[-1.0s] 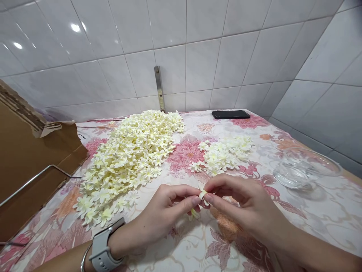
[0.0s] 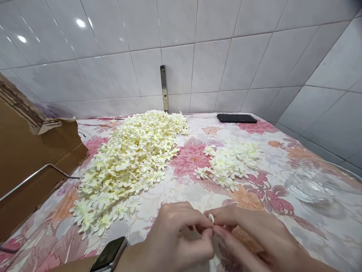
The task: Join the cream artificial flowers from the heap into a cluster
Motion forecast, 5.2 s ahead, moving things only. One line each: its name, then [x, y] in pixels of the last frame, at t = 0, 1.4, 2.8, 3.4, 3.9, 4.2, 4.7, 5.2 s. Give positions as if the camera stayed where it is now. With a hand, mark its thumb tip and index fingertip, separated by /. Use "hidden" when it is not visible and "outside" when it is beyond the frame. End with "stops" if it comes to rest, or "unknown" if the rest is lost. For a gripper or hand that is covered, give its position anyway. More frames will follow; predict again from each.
cream artificial flower: [211, 219] [192, 181] [228, 175] [220, 206] [217, 201] [220, 193] hidden hidden
cream artificial flower: [199, 224] [199, 224] [199, 224] [199, 224] [196, 220] [195, 205] [207, 204] [219, 194]
left hand: [206, 231]/[218, 239] [188, 185]/[189, 200] [189, 197]/[181, 210] [192, 193]/[186, 199] [195, 223]/[191, 212] [194, 204]/[194, 200] [209, 204]/[215, 189] [203, 196]/[205, 191]
right hand: [225, 225]/[213, 231] [205, 212]/[192, 217] [222, 170]/[246, 193] [228, 165]/[224, 167] [219, 204]/[212, 210] [225, 185]/[216, 187] [210, 212]/[205, 209] [214, 195]/[217, 210]

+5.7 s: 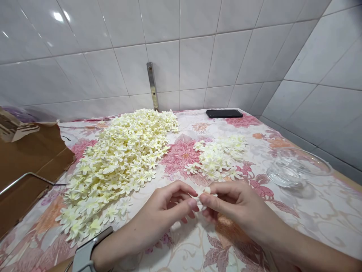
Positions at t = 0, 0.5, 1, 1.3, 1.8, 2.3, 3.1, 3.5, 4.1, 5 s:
cream artificial flower: [203, 196] [206, 204] [209, 190] hidden hidden hidden hidden hidden hidden hidden
cream artificial flower: hidden hidden [183, 196] [183, 196] [184, 198] [198, 199] [199, 191] [202, 193] [200, 196] [196, 203]
left hand: [199, 200]/[199, 201] [201, 208]/[201, 211] [182, 180]/[179, 186] [176, 172]/[177, 169] [181, 199]/[181, 201] [196, 198]/[197, 203] [188, 188]/[187, 187] [187, 186]/[188, 188] [197, 199]/[192, 198] [203, 206]/[195, 208]
right hand: [197, 195]/[209, 218] [194, 212]/[219, 226] [197, 194]/[212, 210] [218, 152]/[220, 143] [241, 143]/[230, 139] [195, 204]/[184, 206] [195, 190]/[190, 189] [195, 193]/[199, 205] [196, 199]/[196, 212] [198, 204]/[195, 211]

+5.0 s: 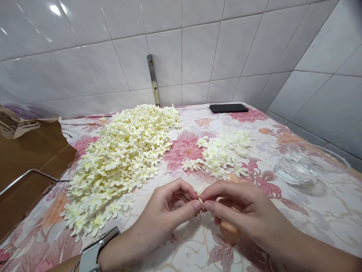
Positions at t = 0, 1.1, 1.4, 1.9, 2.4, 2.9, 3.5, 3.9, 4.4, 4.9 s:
cream artificial flower: [200, 201] [199, 203] [199, 207] [204, 208] [212, 183] hidden hidden hidden hidden hidden
cream artificial flower: hidden hidden hidden hidden [190, 197] [204, 200] [208, 201] [208, 200] [205, 199] [204, 202]
left hand: [207, 204]/[198, 205] [200, 215]/[198, 212] [194, 214]/[196, 217] [208, 214]/[209, 238] [191, 199]/[175, 221] [200, 202]/[197, 216] [205, 199]/[204, 203] [206, 201]/[203, 207] [201, 195]/[195, 197] [204, 209]/[195, 226]
right hand: [202, 201]/[198, 209] [210, 211]/[204, 220] [216, 215]/[209, 224] [207, 215]/[211, 216] [218, 184]/[221, 187] [200, 204]/[195, 201] [199, 201]/[209, 216] [200, 201]/[212, 214] [202, 195]/[196, 193] [202, 203]/[210, 213]

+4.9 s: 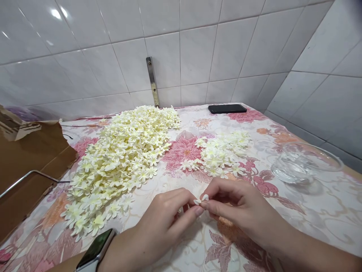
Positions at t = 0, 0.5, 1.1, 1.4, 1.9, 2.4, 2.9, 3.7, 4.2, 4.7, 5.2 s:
cream artificial flower: [201, 201] [204, 204] [206, 210] [198, 202] hidden hidden hidden hidden hidden hidden hidden
cream artificial flower: hidden hidden hidden hidden [174, 206] [175, 208] [193, 204] [200, 202] [200, 204] [197, 199] [202, 197]
left hand: [201, 208]/[192, 225] [200, 204]/[200, 206] [197, 207]/[209, 211] [184, 191]/[192, 201] [179, 178]/[181, 182] [180, 206]/[179, 207] [195, 195]/[191, 186] [200, 200]/[201, 210] [208, 204]/[199, 213] [201, 202]/[198, 205] [201, 200]/[195, 205]
right hand: [199, 202]/[207, 211] [198, 210]/[221, 208] [197, 220]/[219, 213] [199, 205]/[210, 205] [216, 159]/[218, 145] [220, 160]/[220, 162] [197, 207]/[196, 206] [197, 203]/[214, 224] [195, 206]/[223, 227] [195, 205]/[197, 217] [202, 199]/[223, 216]

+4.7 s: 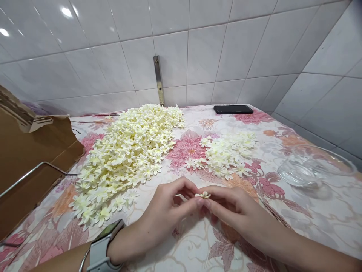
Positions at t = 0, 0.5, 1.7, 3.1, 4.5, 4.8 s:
cream artificial flower: [203, 196] [207, 193] [215, 212] [204, 201] [207, 187] [206, 201]
left hand: [206, 199]/[202, 202] [206, 197]/[199, 202] [215, 218]/[214, 228] [205, 197]/[206, 203] [203, 190]/[202, 194] [206, 195]/[201, 199]
right hand: [200, 202]/[201, 214] [206, 196]/[228, 214] [217, 222]/[244, 240] [205, 201]/[206, 210] [207, 183]/[204, 188] [202, 191]/[203, 203]

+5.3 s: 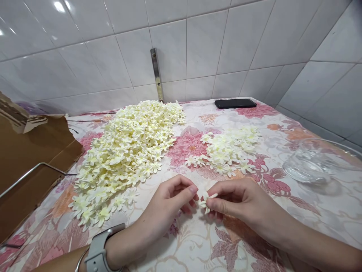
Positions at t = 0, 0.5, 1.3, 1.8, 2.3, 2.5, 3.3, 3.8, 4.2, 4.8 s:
cream artificial flower: [207, 202] [208, 194] [208, 198] [203, 187] [198, 182] [203, 186] [210, 197] [211, 197] [214, 202] [216, 207]
left hand: [202, 185]/[199, 197] [208, 203]/[213, 201] [216, 210]/[212, 203] [200, 187]/[201, 191] [196, 183]/[196, 183] [200, 192]/[201, 189] [211, 208]/[215, 206] [207, 200]/[217, 206] [213, 214]/[225, 212] [212, 210]/[230, 221]
right hand: [201, 200]/[209, 211] [203, 197]/[207, 209] [212, 205]/[218, 211] [215, 181]/[219, 189] [223, 156]/[226, 149] [205, 186]/[204, 194] [211, 199]/[222, 217] [212, 209]/[223, 217] [213, 204]/[228, 218] [211, 204]/[221, 206]

